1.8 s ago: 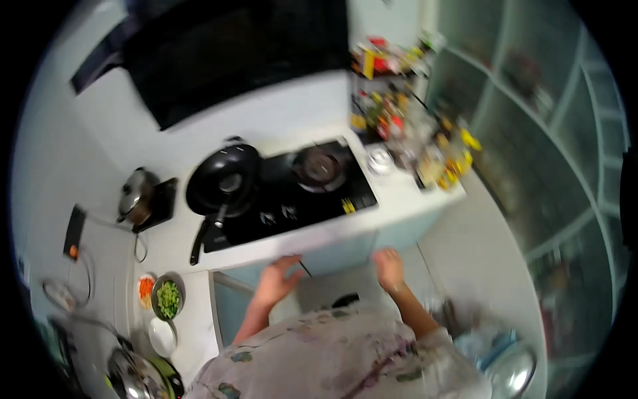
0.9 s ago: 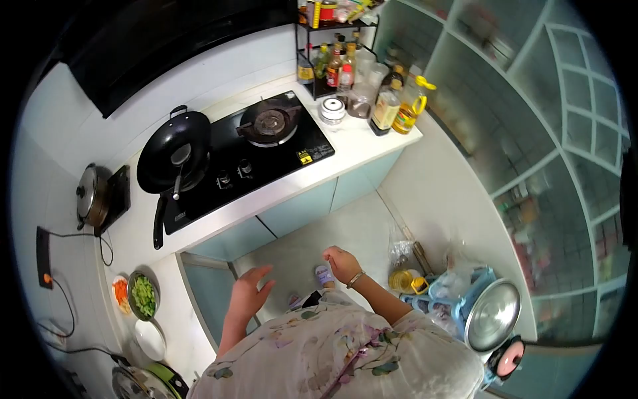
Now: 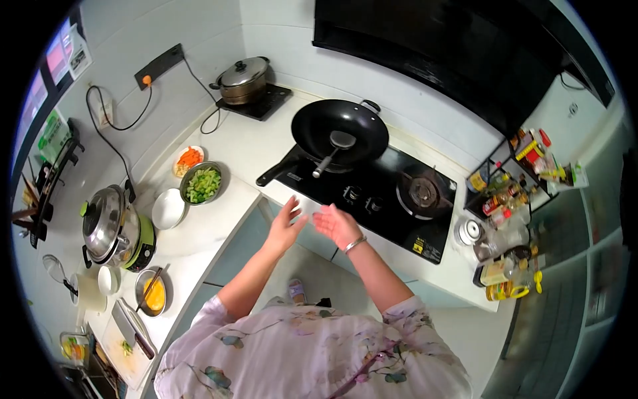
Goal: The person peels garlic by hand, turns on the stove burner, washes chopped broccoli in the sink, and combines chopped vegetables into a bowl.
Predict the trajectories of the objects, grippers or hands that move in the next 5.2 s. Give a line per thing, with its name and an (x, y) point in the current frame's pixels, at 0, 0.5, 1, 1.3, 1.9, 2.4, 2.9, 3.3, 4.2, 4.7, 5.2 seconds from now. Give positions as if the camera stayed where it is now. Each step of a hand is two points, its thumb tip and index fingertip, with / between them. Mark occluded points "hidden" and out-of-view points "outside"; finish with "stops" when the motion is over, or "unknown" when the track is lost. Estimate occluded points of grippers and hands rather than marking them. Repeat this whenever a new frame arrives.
metal spatula: (333, 153) (343, 148) (361, 122) (373, 120) (377, 147) (374, 139) (370, 126) (384, 128) (360, 126) (360, 131) (339, 119)
left hand: (305, 215)/(292, 195) (319, 186)/(321, 165) (276, 173)/(273, 168) (278, 174)/(274, 168) (264, 177)/(255, 161) (236, 225)/(227, 215) (252, 239)/(243, 230) (259, 250)/(250, 242) (254, 260)/(245, 253) (261, 252)/(253, 245) (264, 250)/(256, 242)
right hand: (332, 202)/(322, 206) (348, 164)/(357, 153) (365, 161)/(366, 166) (376, 160)/(379, 165) (406, 164)/(399, 147) (401, 144)/(391, 133) (404, 116)/(393, 113) (412, 111)/(408, 109) (383, 106)/(374, 105) (380, 115)/(371, 111) (366, 114)/(364, 112)

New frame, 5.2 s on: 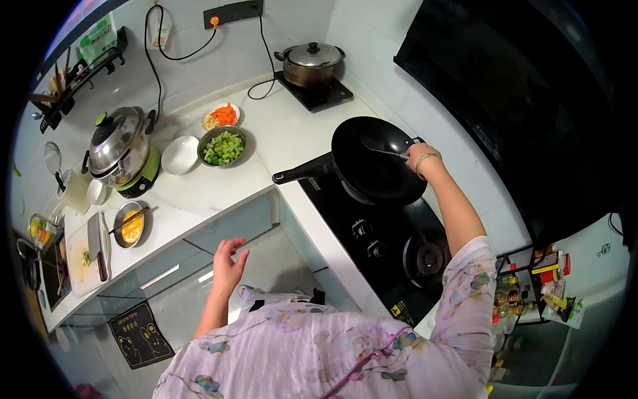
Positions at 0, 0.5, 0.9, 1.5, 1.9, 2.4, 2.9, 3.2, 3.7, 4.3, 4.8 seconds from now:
metal spatula: (387, 152) (392, 151) (422, 182) (394, 174) (403, 206) (374, 141) (216, 115) (223, 122) (232, 124) (219, 128) (219, 128)
steel bowl of chopped broccoli: (222, 148) (222, 148) (222, 148) (222, 148) (222, 148) (222, 148) (222, 148) (222, 148) (223, 148) (222, 162) (176, 237)
left hand: (247, 250)/(242, 239) (254, 250)/(250, 240) (255, 252)/(251, 241) (255, 253)/(250, 243) (249, 259)/(245, 250) (241, 246)/(238, 236) (178, 234)/(176, 226) (166, 232)/(165, 226) (213, 164)/(211, 164) (208, 178)/(208, 173) (151, 254)/(156, 245)
right hand: (415, 162)/(414, 158) (419, 158)/(417, 153) (447, 172)/(443, 165) (425, 183)/(418, 170) (448, 213)/(443, 202) (386, 204)/(381, 193) (246, 151)/(254, 151) (254, 146)/(257, 143) (270, 141)/(272, 134) (251, 162)/(257, 158) (190, 235)/(189, 231)

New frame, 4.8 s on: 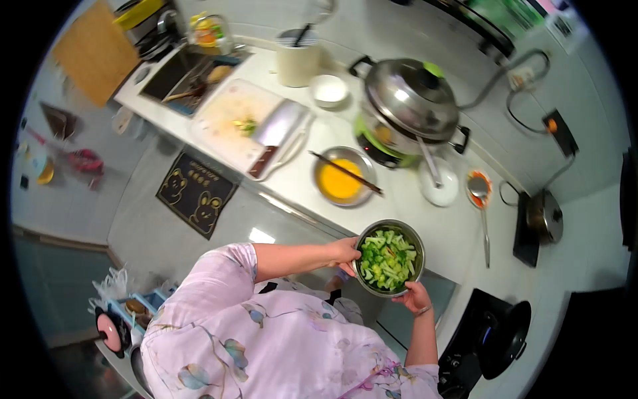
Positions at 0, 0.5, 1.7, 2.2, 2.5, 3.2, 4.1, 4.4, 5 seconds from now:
steel bowl of chopped broccoli: (389, 259) (225, 187) (172, 61) (173, 58) (175, 56) (176, 51) stops
left hand: (360, 253)/(368, 246) (195, 188)/(204, 184) (169, 62)/(171, 49) unknown
right hand: (406, 280)/(401, 267) (244, 209)/(240, 197) (169, 66)/(173, 64) (165, 62)/(173, 59) (166, 59)/(176, 54) (164, 53)/(178, 42) (160, 54)/(170, 39) stops

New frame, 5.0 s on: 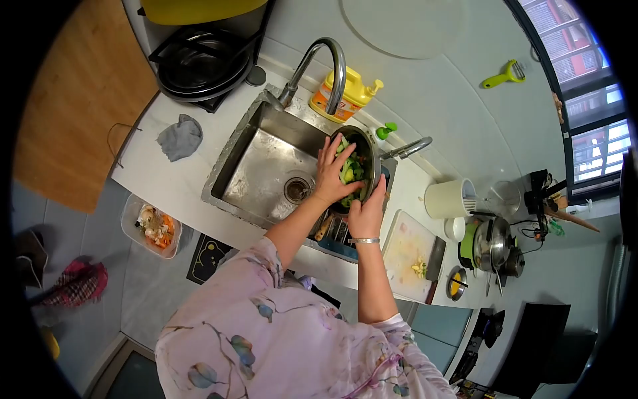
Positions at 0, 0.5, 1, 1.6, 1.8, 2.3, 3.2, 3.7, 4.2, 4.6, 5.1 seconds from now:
steel bowl of chopped broccoli: (353, 169) (352, 175) (352, 174) (351, 179) (347, 181) (343, 193) (400, 263) (464, 328) (471, 326) (477, 311) (483, 289)
left hand: (362, 180)/(354, 142) (361, 187)/(349, 152) (365, 187)/(347, 148) (361, 189)/(345, 151) (357, 189)/(341, 154) (353, 200)/(340, 169) (408, 284)/(422, 262) (475, 324)/(479, 322) (474, 317)/(472, 311) (477, 309)/(474, 310) (480, 292)/(478, 292)
right hand: (360, 201)/(385, 174) (355, 209)/(380, 174) (357, 215)/(383, 175) (355, 221)/(382, 179) (350, 222)/(377, 182) (346, 227)/(374, 195) (395, 281)/(395, 264) (451, 337)/(453, 330) (465, 338)/(465, 333) (475, 321)/(472, 318) (489, 303)/(489, 301)

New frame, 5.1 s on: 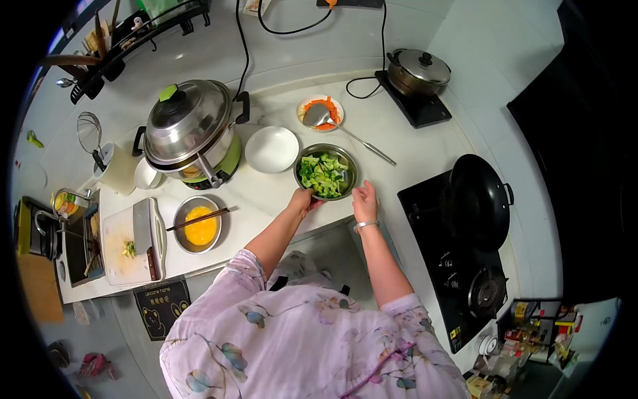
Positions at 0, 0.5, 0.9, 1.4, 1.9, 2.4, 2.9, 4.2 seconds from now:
metal spatula: (346, 133) (342, 129) (341, 133) (355, 114) (364, 106) (375, 156) (384, 162) (354, 166)
steel bowl of chopped broccoli: (326, 172) (328, 168) (329, 168) (330, 164) stops
small white plate: (321, 114) (321, 114) (321, 114) (321, 114) (321, 114) (321, 115) (320, 115) (335, 121)
left hand: (312, 186)/(317, 187) (311, 178)/(313, 179) (313, 181)/(311, 179) (318, 180)/(316, 175) (310, 152)/(308, 161) (307, 122)/(309, 123) (306, 121)/(307, 123) (312, 124)/(310, 116)
right hand: (353, 186)/(364, 179) (367, 149)/(372, 142) (373, 149)/(373, 146) (371, 144)/(378, 145) (354, 143)/(357, 151) (361, 198)/(365, 206) (368, 202)/(371, 209) (367, 199)/(376, 200)

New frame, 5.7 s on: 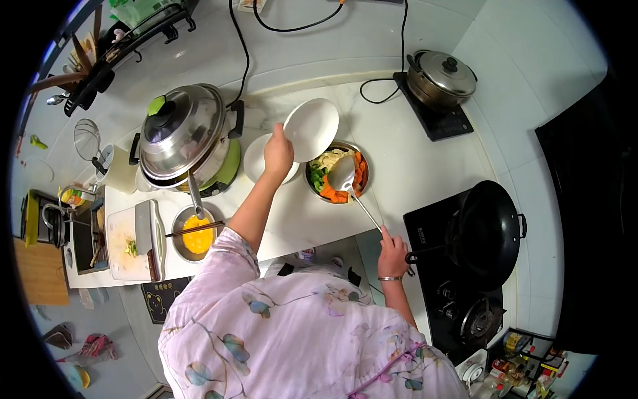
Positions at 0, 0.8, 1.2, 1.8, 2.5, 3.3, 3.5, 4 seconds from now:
metal spatula: (361, 203) (362, 188) (379, 187) (387, 195) (358, 208) (503, 273) (452, 251) (372, 213)
small white plate: (310, 130) (291, 124) (296, 125) (314, 106) (325, 112) stops
left hand: (286, 138)/(283, 127) (274, 139)/(268, 131) (277, 141)/(273, 131) (297, 119)/(300, 113) (310, 116)/(312, 119) (362, 234)/(364, 231) (361, 258)/(362, 255) (306, 275)/(307, 272)
right hand: (382, 239)/(381, 226) (368, 229)/(368, 220) (382, 231)/(385, 219) (374, 245)/(378, 246) (360, 261)/(366, 259) (461, 323)/(476, 308) (426, 316)/(437, 302) (390, 253)/(395, 242)

